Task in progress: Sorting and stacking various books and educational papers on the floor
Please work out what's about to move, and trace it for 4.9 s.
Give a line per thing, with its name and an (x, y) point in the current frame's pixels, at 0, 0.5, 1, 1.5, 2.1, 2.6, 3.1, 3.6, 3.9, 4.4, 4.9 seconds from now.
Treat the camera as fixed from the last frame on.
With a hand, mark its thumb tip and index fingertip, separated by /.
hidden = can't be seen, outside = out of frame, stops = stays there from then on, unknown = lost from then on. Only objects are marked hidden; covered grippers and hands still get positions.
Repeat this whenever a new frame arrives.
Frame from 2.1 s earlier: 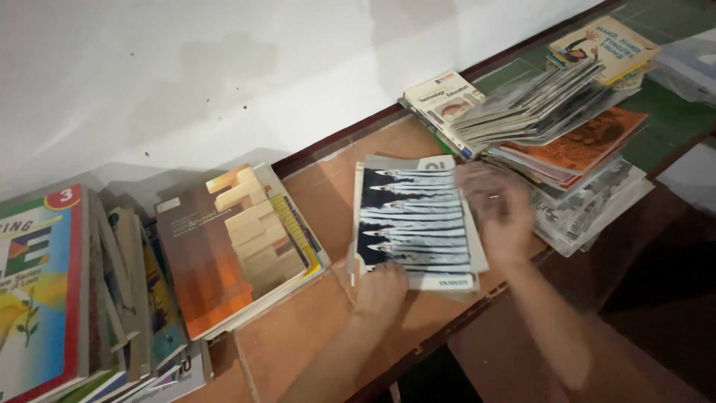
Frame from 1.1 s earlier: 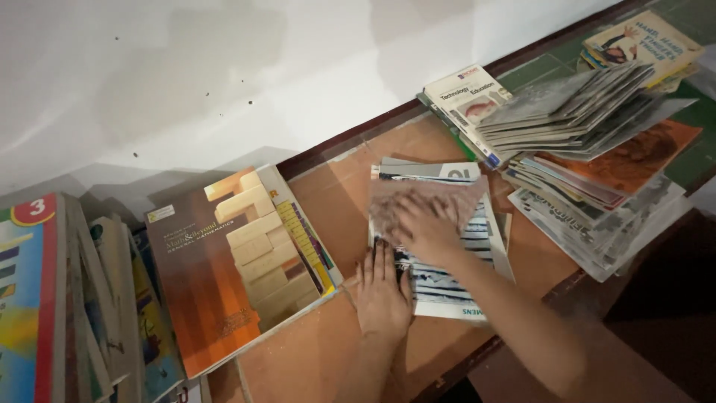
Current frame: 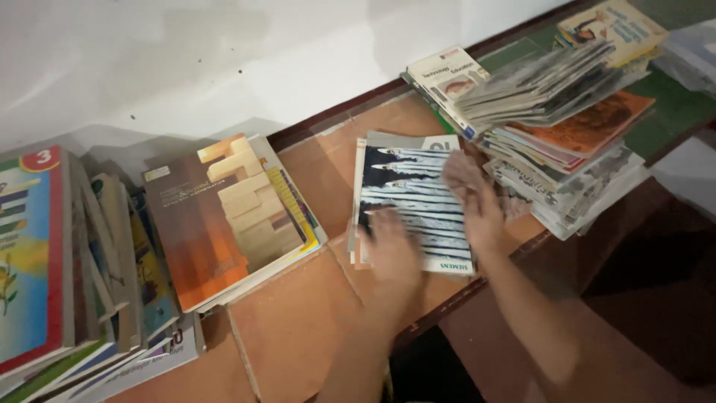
pinkish-brown cleaning cloth: (475, 181) (486, 186) (536, 184) (438, 195) (420, 208) (467, 178) (471, 190) stops
blue and white Siemens booklet with boats: (416, 208) (414, 211) (411, 201) (430, 242) (441, 276) (405, 266) (338, 247) (376, 262) (380, 275) (373, 307) (398, 265)
gray NCM Grade 10 booklet: (425, 142) (425, 142) (425, 142) (425, 142) (425, 142) (425, 142) (421, 203) (436, 175) (394, 213) (405, 252) (485, 137)
left hand: (417, 236)/(399, 215) (472, 276)/(445, 233) (389, 259)/(393, 257) (401, 286)/(401, 281) (401, 307)/(391, 311) (358, 297)/(353, 292) (303, 288)/(300, 282) (331, 292)/(330, 289) (355, 287)/(354, 282) stops
right hand: (472, 194)/(475, 179) (492, 200)/(499, 189) (532, 188)/(540, 174) (420, 200)/(412, 187) (396, 231)/(390, 209) (450, 189)/(449, 168) (465, 247)/(477, 225) (487, 189)/(487, 155) (414, 269)/(403, 262) (400, 316)/(387, 298) (557, 106)/(556, 88)

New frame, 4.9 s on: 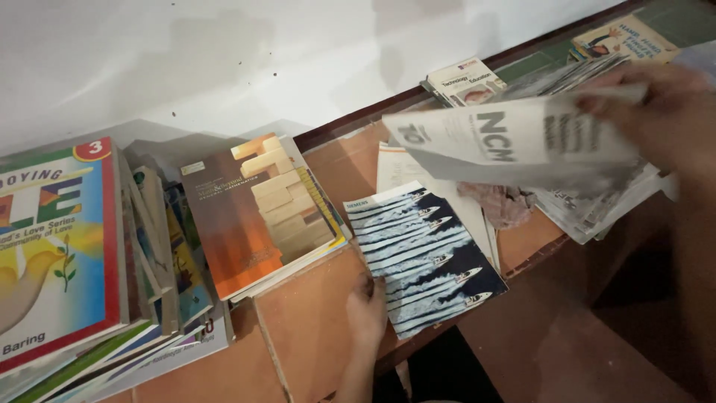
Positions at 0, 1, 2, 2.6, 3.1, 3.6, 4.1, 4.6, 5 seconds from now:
pinkish-brown cleaning cloth: (501, 201) (501, 201) (462, 185) (454, 186) (458, 214) (404, 222) (491, 180) (501, 188) (503, 192)
gray NCM Grade 10 booklet: (515, 140) (422, 255) (431, 259) (435, 259) (438, 262) (421, 259) (428, 253) (347, 179) (269, 212)
left hand: (380, 282)/(381, 278) (383, 284)/(378, 276) (384, 288)/(379, 281) (384, 289)/(377, 279) (387, 290)/(381, 281) (382, 292)/(369, 276) (383, 294)/(376, 281) (318, 254)/(314, 244) (225, 247)/(215, 244)
right hand: (593, 110)/(592, 93) (366, 209)/(369, 198) (473, 215)/(438, 186) (403, 197)/(398, 180) (419, 237)/(407, 224) (376, 242)/(360, 220) (467, 191)/(466, 173) (478, 188)/(483, 172) (477, 188)/(482, 174)

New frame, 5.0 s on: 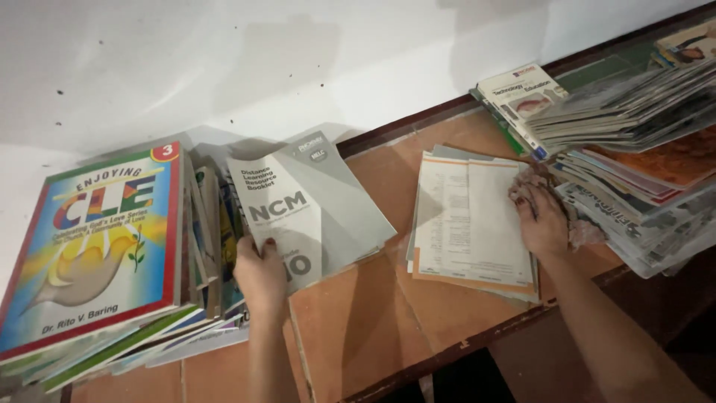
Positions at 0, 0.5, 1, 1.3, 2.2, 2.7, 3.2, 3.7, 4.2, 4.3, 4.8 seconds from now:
pinkish-brown cleaning cloth: (550, 204) (549, 197) (555, 191) (486, 210) (490, 172) (491, 225) (556, 204) (570, 218) (576, 225) (597, 241) (592, 170)
white printed paper with orange borders: (473, 222) (473, 222) (473, 222) (475, 215) (475, 215) (475, 209) (477, 214) (479, 212) (471, 190) (477, 203) (473, 226)
left hand: (267, 240)/(259, 236) (278, 245)/(248, 238) (439, 286)/(431, 251) (460, 275)/(444, 245) (451, 283)/(443, 246) (449, 281)/(442, 250) (459, 279)/(445, 246) (443, 252)/(454, 245) (414, 212)/(423, 206) (412, 218)/(419, 215) (412, 260)/(411, 264)
right hand: (520, 197)/(528, 183) (524, 196)/(531, 182) (543, 191)/(541, 171) (453, 216)/(444, 208) (452, 186)/(449, 180) (451, 248)/(442, 228) (531, 208)/(541, 195) (548, 205)/(554, 197) (553, 204)/(557, 195) (561, 201)/(560, 194) (595, 170)/(594, 157)

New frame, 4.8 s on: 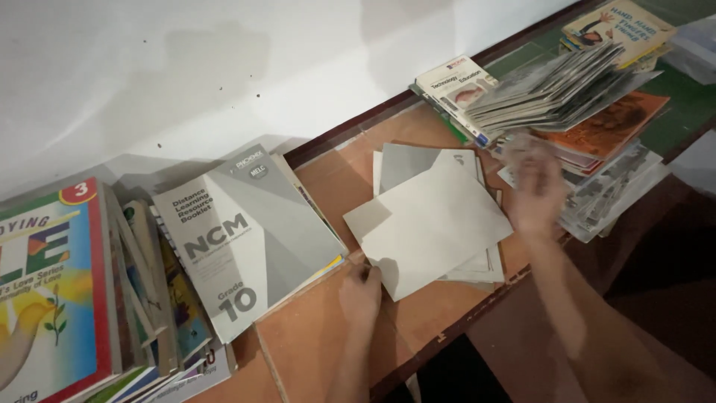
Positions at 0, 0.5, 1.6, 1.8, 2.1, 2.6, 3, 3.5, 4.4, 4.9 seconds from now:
pinkish-brown cleaning cloth: (528, 162) (422, 207) (507, 226) (507, 226) (507, 226) (507, 226) (507, 226) (507, 226) (500, 202) (450, 205)
white printed paper with orange borders: (428, 227) (430, 230) (420, 229) (415, 225) (416, 175) (269, 165) (257, 226) (247, 235) stops
gray NCM Grade 9 booklet: (425, 166) (425, 166) (425, 166) (425, 166) (425, 166) (425, 166) (425, 166) (425, 166) (425, 166) (429, 208)
left hand: (374, 271)/(374, 275) (375, 279)/(373, 278) (383, 266)/(385, 264) (396, 249)/(400, 249) (357, 259)/(369, 262) (258, 314)/(240, 301) (247, 326)/(206, 316) (225, 322)/(192, 311) (417, 264)/(405, 242) (416, 268)/(405, 246)
right hand: (531, 162)/(528, 150) (385, 226)/(381, 211) (465, 272)/(457, 222) (471, 249)/(458, 220) (480, 163)/(478, 158) (308, 143)/(313, 143) (295, 187)/(298, 175) (282, 201)/(284, 185) (494, 223)/(499, 189) (428, 220)/(415, 200)

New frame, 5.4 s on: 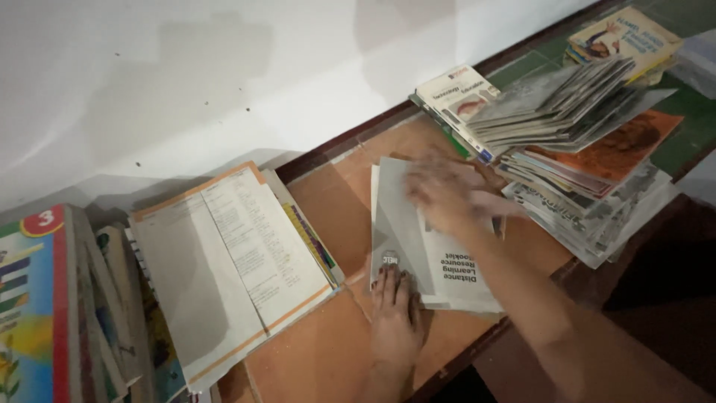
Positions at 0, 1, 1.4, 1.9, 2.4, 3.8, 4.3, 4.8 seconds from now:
pinkish-brown cleaning cloth: (461, 190) (479, 239) (504, 204) (515, 212) (513, 212) (546, 233) (519, 215) (427, 249)
gray NCM Grade 9 booklet: (434, 233) (461, 240) (461, 245) (462, 237) (456, 238) (522, 235) (453, 269) (422, 271)
left hand: (417, 300)/(407, 277) (421, 300)/(404, 274) (455, 299)/(444, 262) (479, 304)/(476, 277) (489, 302)/(470, 279) (380, 248)/(351, 225) (367, 282)/(364, 283) (372, 291)/(369, 285)
right hand: (414, 198)/(409, 185) (434, 261)/(425, 241) (478, 207)/(480, 187) (487, 204)/(490, 191) (490, 200)/(489, 189) (496, 202)/(498, 190) (496, 194)/(499, 183) (407, 243)/(397, 229)

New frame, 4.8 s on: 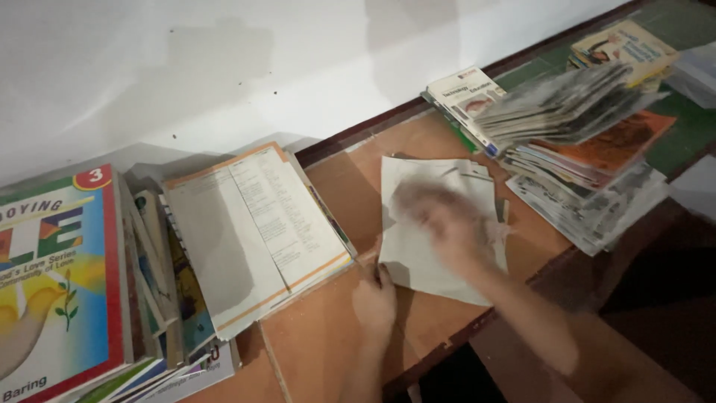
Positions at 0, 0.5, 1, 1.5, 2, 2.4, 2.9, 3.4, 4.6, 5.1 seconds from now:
pinkish-brown cleaning cloth: (442, 210) (469, 182) (460, 235) (502, 199) (512, 215) (512, 228) stops
gray NCM Grade 9 booklet: (436, 229) (437, 230) (442, 227) (443, 235) (441, 244) (458, 192) (433, 250) (306, 226) (248, 224) (235, 225)
left hand: (383, 269)/(380, 265) (388, 274)/(383, 272) (390, 275)/(385, 280) (387, 273)/(382, 272) (395, 270)/(394, 268) (456, 234)/(446, 238) (312, 255)/(309, 249) (304, 288)/(294, 264) (217, 292)/(189, 284) (214, 300)/(184, 291)
right hand: (420, 220)/(412, 207) (423, 188)/(427, 171) (420, 253)/(413, 233) (471, 200)/(473, 181) (488, 246)/(486, 222) (483, 232)/(451, 237) (493, 207)/(476, 187) (389, 200)/(381, 196) (307, 221)/(311, 189) (305, 226)/(297, 190)

